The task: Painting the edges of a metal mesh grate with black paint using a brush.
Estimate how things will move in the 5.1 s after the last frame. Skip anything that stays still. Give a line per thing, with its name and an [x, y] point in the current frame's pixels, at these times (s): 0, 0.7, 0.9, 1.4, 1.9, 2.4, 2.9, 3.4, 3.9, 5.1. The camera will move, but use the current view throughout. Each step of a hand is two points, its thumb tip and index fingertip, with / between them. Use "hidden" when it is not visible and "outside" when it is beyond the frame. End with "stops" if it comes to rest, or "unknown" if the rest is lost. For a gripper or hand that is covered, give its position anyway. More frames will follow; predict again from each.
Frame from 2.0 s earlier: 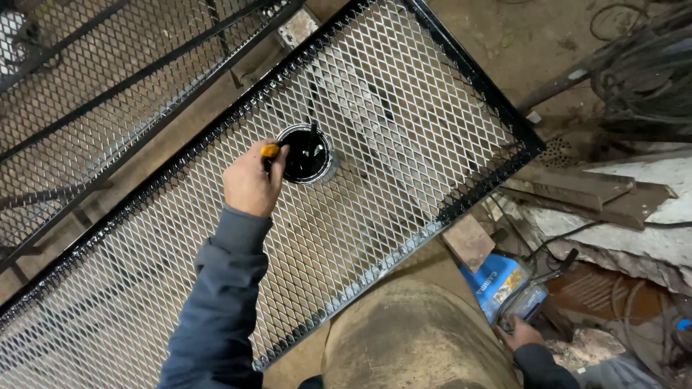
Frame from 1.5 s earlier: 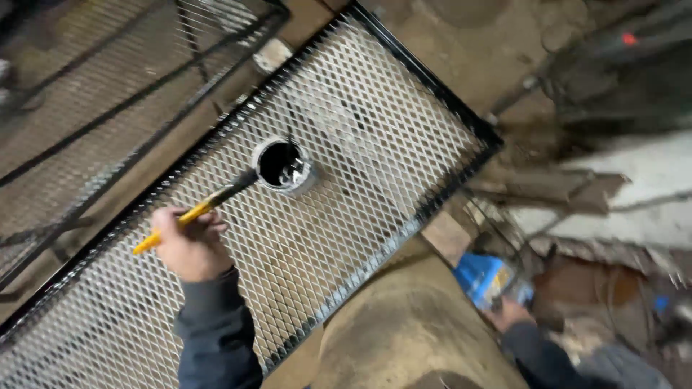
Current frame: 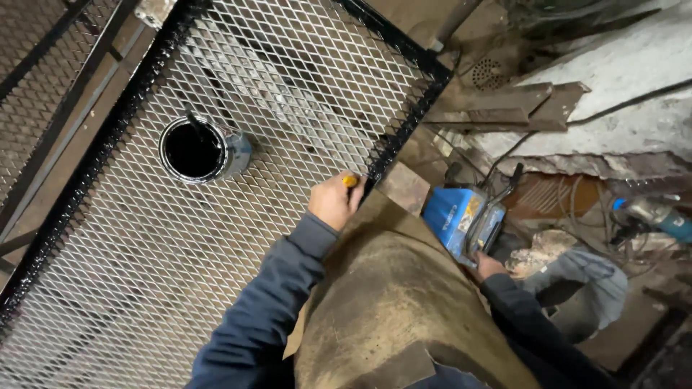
yellow-handled paintbrush: [353, 184] [367, 169] [358, 173] [335, 179] [343, 183] [341, 182] [330, 199] [315, 210] [314, 208] [338, 207]
left hand: [364, 184]/[356, 186] [376, 171]/[364, 165] [369, 174]/[357, 172] [345, 181]/[337, 181] [357, 180]/[344, 184] [354, 181]/[345, 185] [337, 197]/[338, 192] [320, 207]/[322, 205] [320, 204]/[318, 196] [343, 205]/[342, 196]
right hand: [471, 260]/[472, 255] [471, 259]/[473, 253] [467, 262]/[474, 254] [462, 263]/[473, 251] [465, 263]/[473, 253] [464, 264]/[471, 255] [466, 264]/[473, 254] [468, 263]/[476, 249] [461, 250]/[472, 225] [458, 254]/[469, 241]

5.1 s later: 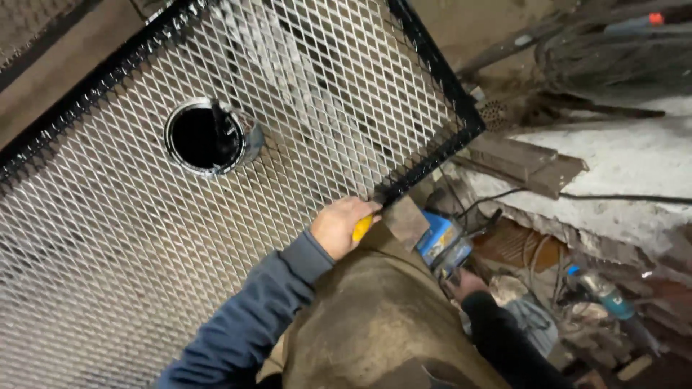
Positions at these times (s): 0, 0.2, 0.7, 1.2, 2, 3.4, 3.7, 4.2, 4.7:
yellow-handled paintbrush: [369, 220] [352, 231] [357, 221] [187, 146] [200, 126] [152, 192] [308, 218] [331, 203] [335, 203]
left hand: [375, 219]/[375, 209] [361, 240]/[358, 230] [362, 229]/[356, 218] [188, 153]/[178, 139] [209, 131]/[202, 122] [95, 199]/[125, 191] [306, 223]/[303, 214] [334, 199]/[334, 198] [349, 198]/[349, 196]

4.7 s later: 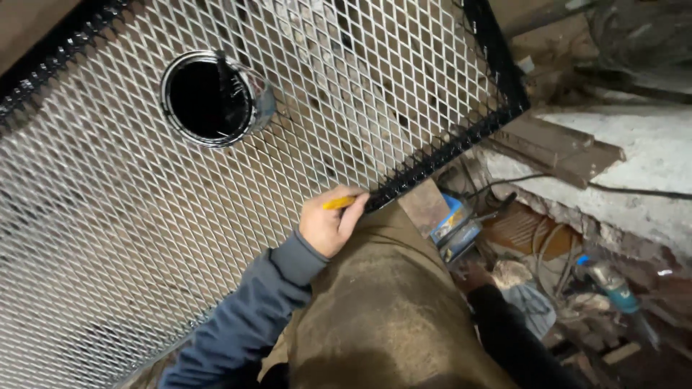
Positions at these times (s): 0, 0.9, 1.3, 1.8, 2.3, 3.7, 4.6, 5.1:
yellow-handled paintbrush: [349, 201] [353, 197] [365, 198] [420, 170] [421, 189] [359, 184] [343, 192] [336, 199]
left hand: [366, 196]/[366, 193] [363, 201]/[362, 197] [377, 202]/[374, 196] [422, 181]/[412, 173] [426, 194]/[425, 182] [365, 181]/[367, 180] [354, 189]/[350, 196] [346, 195]/[340, 202]
right hand: [452, 274]/[460, 262] [456, 258]/[460, 257] [452, 262]/[462, 252] [450, 265]/[461, 255] [449, 268]/[461, 258] [456, 253]/[462, 240] [453, 247]/[457, 223] [453, 248]/[457, 226]

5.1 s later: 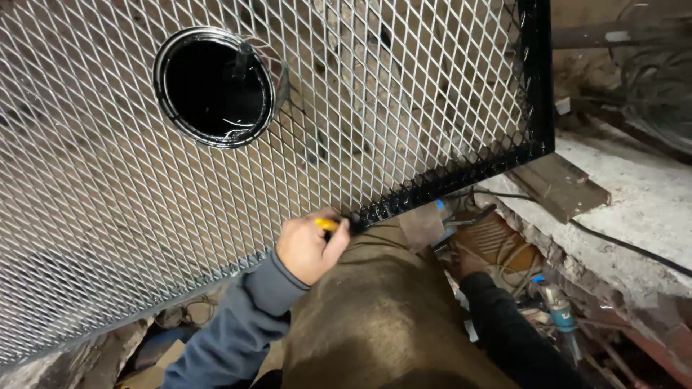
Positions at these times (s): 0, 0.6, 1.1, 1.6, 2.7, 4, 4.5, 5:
yellow-handled paintbrush: [336, 226] [329, 233] [358, 235] [316, 291] [154, 87] outside [320, 261] [348, 245]
left hand: [348, 225]/[339, 228] [340, 232]/[342, 223] [365, 245]/[353, 235] [333, 292]/[334, 277] [169, 106]/[153, 85] outside [313, 269]/[317, 252] [353, 255]/[359, 242]
right hand: [442, 263]/[450, 241] [438, 263]/[446, 257] [432, 275]/[444, 265] [434, 267]/[436, 264] [431, 273]/[437, 265] [434, 259]/[437, 257] [428, 268]/[441, 255] [437, 264]/[438, 259]

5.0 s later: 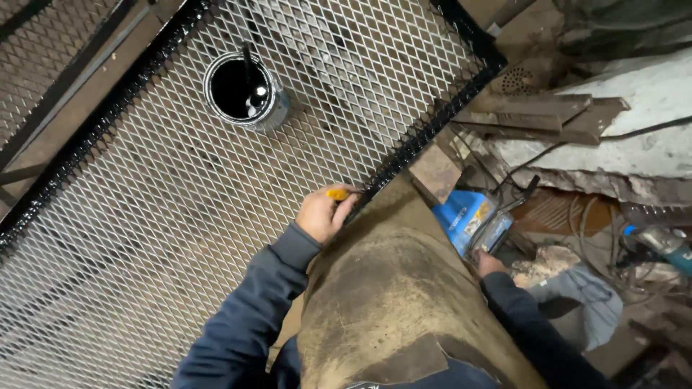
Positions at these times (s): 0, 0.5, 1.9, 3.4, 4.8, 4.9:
yellow-handled paintbrush: [345, 193] [365, 171] [363, 175] [342, 188] [319, 196] [324, 195]
left hand: [351, 198]/[353, 190] [371, 178]/[363, 173] [369, 186]/[357, 181] [350, 185]/[349, 183] [329, 192]/[326, 201] [334, 189]/[332, 191]
right hand: [474, 252]/[475, 250] [465, 257]/[476, 248] [477, 235]/[477, 221] [465, 249]/[468, 234] [458, 272]/[468, 261] [458, 269]/[468, 258]

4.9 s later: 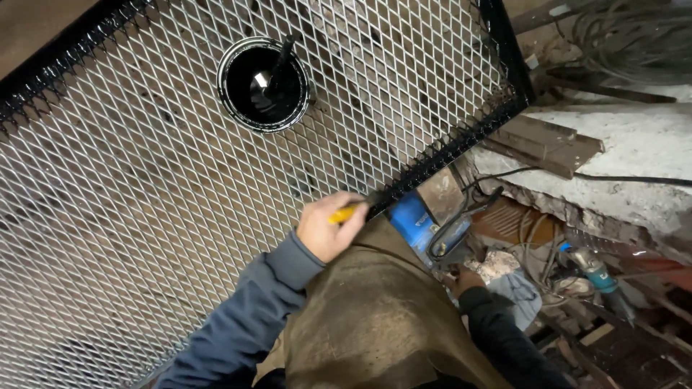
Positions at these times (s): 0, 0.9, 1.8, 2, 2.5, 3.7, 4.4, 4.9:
yellow-handled paintbrush: [350, 212] [340, 224] [374, 212] [380, 218] [385, 219] [243, 130] [244, 111] [244, 114]
left hand: [365, 207]/[359, 207] [355, 218]/[353, 213] [391, 211]/[383, 211] [392, 216]/[379, 219] [392, 226]/[385, 218] [254, 138]/[244, 123] [251, 120]/[240, 108] [254, 122]/[241, 108]
right hand: [440, 276]/[450, 264] [447, 260]/[456, 247] [455, 253]/[465, 242] [455, 253]/[466, 242] [455, 252]/[467, 239] [441, 255]/[450, 249] stops

